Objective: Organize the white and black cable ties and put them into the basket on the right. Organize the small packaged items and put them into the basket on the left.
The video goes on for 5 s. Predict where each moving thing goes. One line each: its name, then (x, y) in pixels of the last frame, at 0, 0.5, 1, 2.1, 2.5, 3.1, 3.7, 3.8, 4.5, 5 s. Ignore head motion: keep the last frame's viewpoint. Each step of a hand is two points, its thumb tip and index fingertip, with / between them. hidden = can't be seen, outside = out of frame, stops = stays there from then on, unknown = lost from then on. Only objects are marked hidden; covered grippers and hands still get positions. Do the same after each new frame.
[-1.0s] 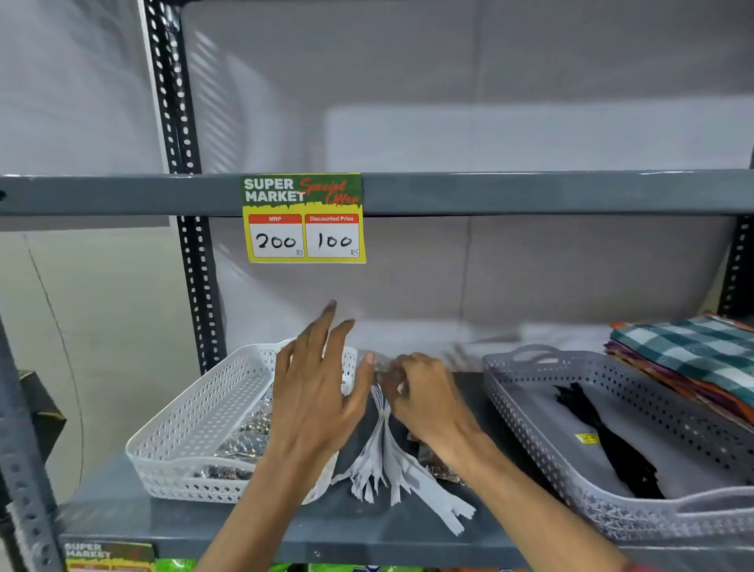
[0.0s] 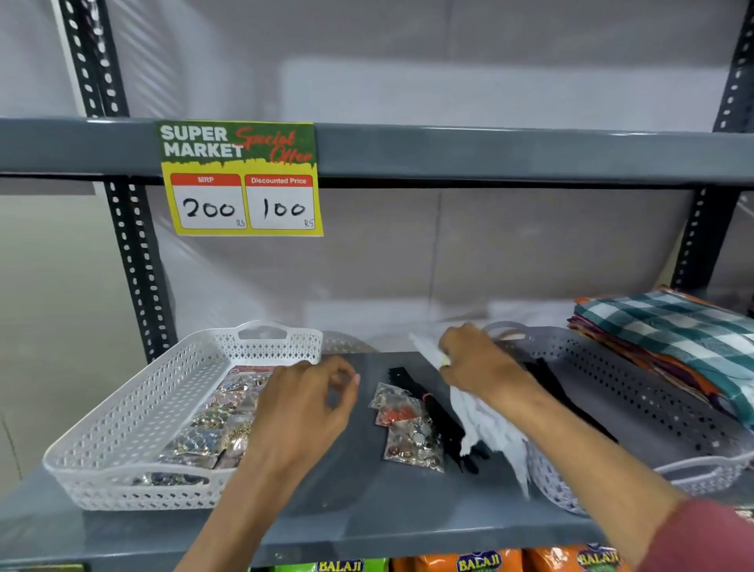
bundle of white zipper-like ties: (477, 413) (492, 465) (495, 468) (489, 442) (435, 377) (436, 380) (466, 419) stops
bundle of black zipper-like ties: (438, 419) (447, 435) (453, 425) (444, 416) (417, 380) (439, 410) (426, 416) stops
clear packet of silver trinkets: (413, 446) (417, 448) (401, 443) (360, 466) hidden hidden (346, 464) (341, 464) (343, 373) (275, 373)
clear packet of metallic beads: hidden hidden hidden hidden hidden hidden hidden hidden (292, 347) (230, 368)
clear packet of orange beads: (398, 415) (409, 411) (386, 418) hidden hidden hidden (356, 425) stops
left hand: (353, 377)/(353, 378) (412, 403)/(411, 391) (379, 414)/(379, 411) (369, 394)/(367, 390) (378, 405)/(368, 378) (395, 409)/(397, 410) (347, 399)/(353, 392) (353, 433)/(359, 416) (283, 338)/(271, 338) (223, 351)/(239, 352)
right hand: (452, 371)/(450, 362) (444, 397)/(435, 397) (468, 411)/(455, 407) (376, 427)/(380, 434) (423, 403)/(428, 381) (449, 396)/(446, 392) (356, 454)/(386, 446) (348, 468)/(384, 450) (351, 373)/(359, 351) (286, 366)/(301, 330)

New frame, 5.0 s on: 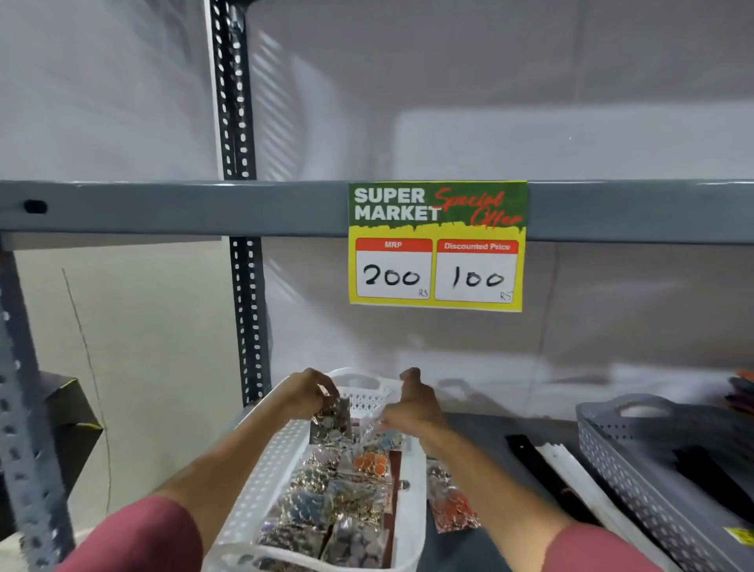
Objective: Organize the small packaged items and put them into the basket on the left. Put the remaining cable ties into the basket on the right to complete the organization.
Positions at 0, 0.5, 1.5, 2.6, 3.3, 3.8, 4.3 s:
bundle of white zipper-like ties: (595, 498) (595, 498) (595, 498) (595, 498) (626, 571) outside outside
bundle of black zipper-like ties: (554, 481) (554, 481) (554, 481) (554, 481) (582, 527) outside (733, 557)
clear packet of metallic beads: (331, 422) (332, 442) (332, 442) hidden hidden hidden hidden
clear packet of orange beads: (452, 509) (452, 509) (453, 415) hidden (373, 481) stops
clear packet of gold beads: (437, 474) (437, 474) (404, 382) hidden (387, 445) stops
left hand: (320, 400)/(334, 402) (383, 412)/(384, 404) (392, 368)/(397, 369) (510, 435)/(493, 455) (571, 470)/(554, 480) (701, 453)/(676, 453) (686, 496)/(668, 477)
right hand: (388, 426)/(402, 384) (421, 394)/(419, 395) (451, 407)/(462, 385) (596, 446)/(587, 437) (608, 484)/(618, 485) (740, 451)/outside (735, 515)/(747, 526)

